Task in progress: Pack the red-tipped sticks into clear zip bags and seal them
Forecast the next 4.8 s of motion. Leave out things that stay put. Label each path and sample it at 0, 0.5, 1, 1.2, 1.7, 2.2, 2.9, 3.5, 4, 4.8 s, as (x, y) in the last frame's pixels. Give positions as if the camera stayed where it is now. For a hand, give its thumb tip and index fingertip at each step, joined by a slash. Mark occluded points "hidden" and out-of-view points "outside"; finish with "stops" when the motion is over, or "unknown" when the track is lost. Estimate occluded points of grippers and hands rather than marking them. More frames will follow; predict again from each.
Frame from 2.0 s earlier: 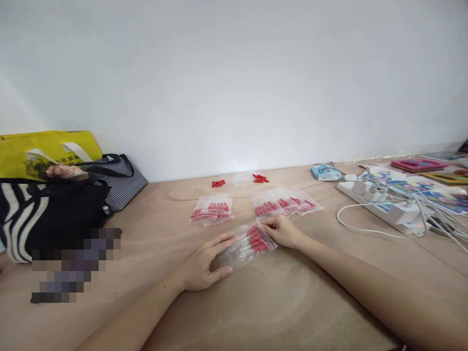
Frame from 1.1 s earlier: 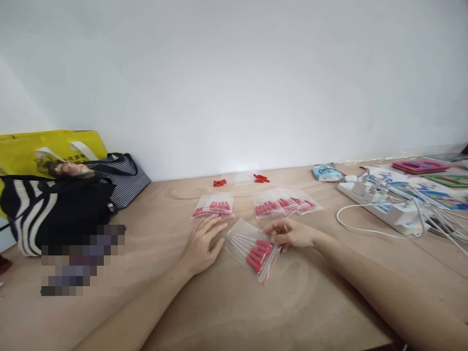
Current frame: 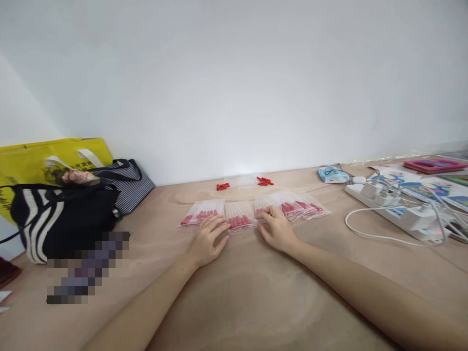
left hand: (226, 234)/(230, 226) (233, 233)/(241, 231) (227, 234)/(232, 233) (232, 230)/(235, 230) (234, 230)/(236, 231) (235, 232)/(238, 232) (234, 230)/(236, 232) (231, 228)/(233, 229) (234, 229)/(235, 231) (236, 231)/(240, 231)
right hand: (259, 224)/(255, 219) (277, 216)/(277, 220) (258, 225)/(259, 228) (258, 225)/(261, 229) (256, 228)/(254, 229) (250, 229)/(253, 228) (246, 226)/(248, 226) (258, 226)/(259, 228) (256, 225)/(259, 228) (245, 228)/(245, 230)

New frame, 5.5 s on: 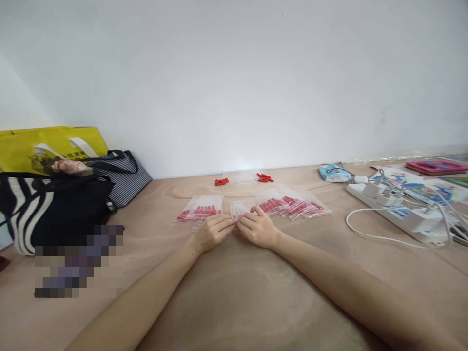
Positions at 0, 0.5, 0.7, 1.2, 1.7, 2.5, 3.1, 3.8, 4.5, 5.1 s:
clear zip bag of red-tipped sticks: (268, 202) (268, 202) (268, 202) (268, 202) (270, 204) (248, 244) (249, 241) (249, 238) stops
left hand: (234, 227)/(238, 227) (232, 228)/(236, 230) (232, 229)/(235, 231) (233, 226)/(238, 221) (248, 227)/(252, 213) (241, 278)/(248, 253) (235, 257)/(243, 254) (235, 252)/(235, 256) (239, 253)/(241, 255) (237, 251)/(243, 250)
right hand: (239, 224)/(242, 228) (252, 222)/(254, 225) (259, 221)/(260, 223) (262, 223)/(266, 216) (271, 212)/(269, 214) (253, 269)/(245, 263) (267, 250)/(266, 251) (267, 246)/(273, 251) (245, 250)/(249, 254) (252, 246)/(255, 249)

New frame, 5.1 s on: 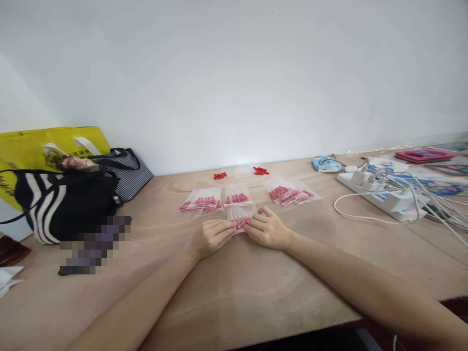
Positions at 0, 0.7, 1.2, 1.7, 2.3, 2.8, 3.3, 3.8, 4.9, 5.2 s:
clear zip bag of red-tipped sticks: (242, 217) (241, 218) (244, 221) (265, 217) (260, 189) (255, 191) stops
clear zip bag of red-tipped sticks: (202, 201) (202, 201) (202, 201) (202, 201) (203, 201) (205, 204) (236, 216) (236, 219) (240, 215) (238, 213)
left hand: (234, 233)/(239, 232) (235, 234)/(241, 235) (235, 237)/(240, 240) (222, 219)/(227, 212) (200, 208)/(204, 201) (208, 210)/(212, 207) (246, 230)/(251, 226) (228, 242)/(232, 238) (230, 231)/(233, 232) (228, 231)/(231, 232)
right hand: (247, 228)/(250, 231) (243, 231)/(246, 234) (261, 230)/(264, 231) (282, 228)/(281, 231) (266, 195)/(262, 196) (267, 205)/(260, 201) (259, 231)/(253, 229) (258, 238)/(253, 237) (240, 229)/(242, 231) (232, 229)/(237, 232)

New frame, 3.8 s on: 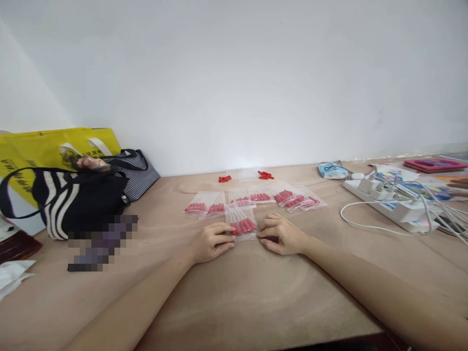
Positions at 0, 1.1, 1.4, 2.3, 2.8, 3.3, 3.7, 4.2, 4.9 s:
clear zip bag of red-tipped sticks: (241, 222) (245, 219) (243, 217) (250, 220) (259, 216) (241, 194) (236, 197) stops
clear zip bag of red-tipped sticks: (197, 204) (197, 204) (197, 204) (197, 204) (196, 204) (198, 207) (192, 231) (250, 232) (250, 224)
left hand: (232, 245)/(236, 242) (235, 234)/(237, 236) (233, 234)/(235, 236) (235, 233)/(232, 238) (217, 216)/(220, 207) (204, 220)/(201, 207) (192, 250)/(195, 236) (253, 250)/(261, 241) (241, 239)/(248, 236)
right hand: (263, 243)/(257, 241) (245, 233)/(246, 235) (237, 233)/(241, 236) (262, 234)/(269, 236) (271, 223)/(269, 227) (248, 197)/(246, 199) (253, 217)/(251, 216) (271, 252)/(263, 240) (268, 233)/(268, 236)

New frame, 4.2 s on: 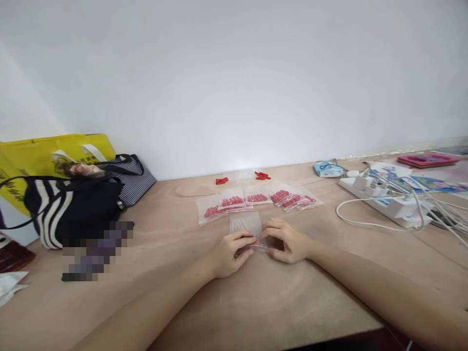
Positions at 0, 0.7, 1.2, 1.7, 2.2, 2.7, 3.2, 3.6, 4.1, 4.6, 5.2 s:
clear zip bag of red-tipped sticks: (246, 233) (247, 226) (248, 225) (247, 224) (247, 225) (246, 223) (246, 222) (247, 223) (245, 224) (246, 225) (225, 246)
left hand: (251, 251)/(258, 242) (238, 241)/(246, 238) (236, 241)/(240, 241) (235, 239)/(238, 241) (248, 238)/(252, 237) (252, 236)/(253, 236) (253, 235)/(255, 236) (247, 234)/(248, 236) (237, 235)/(235, 239) (235, 234)/(233, 227) (223, 247)/(224, 234)
right hand: (268, 253)/(260, 241) (265, 233)/(266, 236) (267, 234)/(270, 239) (266, 234)/(271, 239) (262, 234)/(264, 238) (259, 234)/(262, 237) (258, 234)/(262, 237) (263, 231)/(266, 238) (265, 232)/(268, 238) (266, 231)/(270, 238) (262, 248)/(259, 242)

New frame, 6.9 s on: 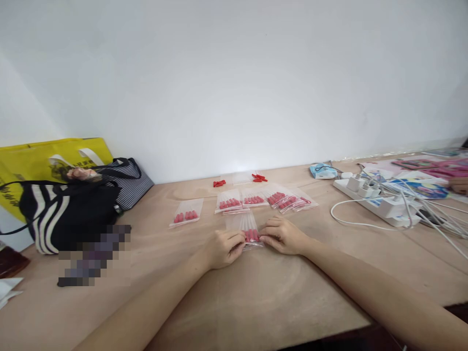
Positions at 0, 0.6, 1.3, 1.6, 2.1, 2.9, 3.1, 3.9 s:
clear zip bag of red-tipped sticks: (244, 230) (244, 228) (243, 225) (242, 223) (241, 223) (237, 230) (219, 239) (235, 204)
left hand: (243, 245)/(247, 246) (235, 247)/(240, 247) (246, 238)/(249, 240) (248, 237)/(249, 238) (248, 237)/(247, 240) (223, 228)/(220, 219) (217, 235)/(215, 225) (199, 206)/(201, 199)
right hand: (261, 242)/(259, 239) (261, 238)/(261, 242) (258, 232)/(261, 236) (256, 233)/(259, 236) (255, 233)/(257, 237) (255, 240)/(259, 242) (255, 238)/(256, 234) (289, 191)/(291, 197)

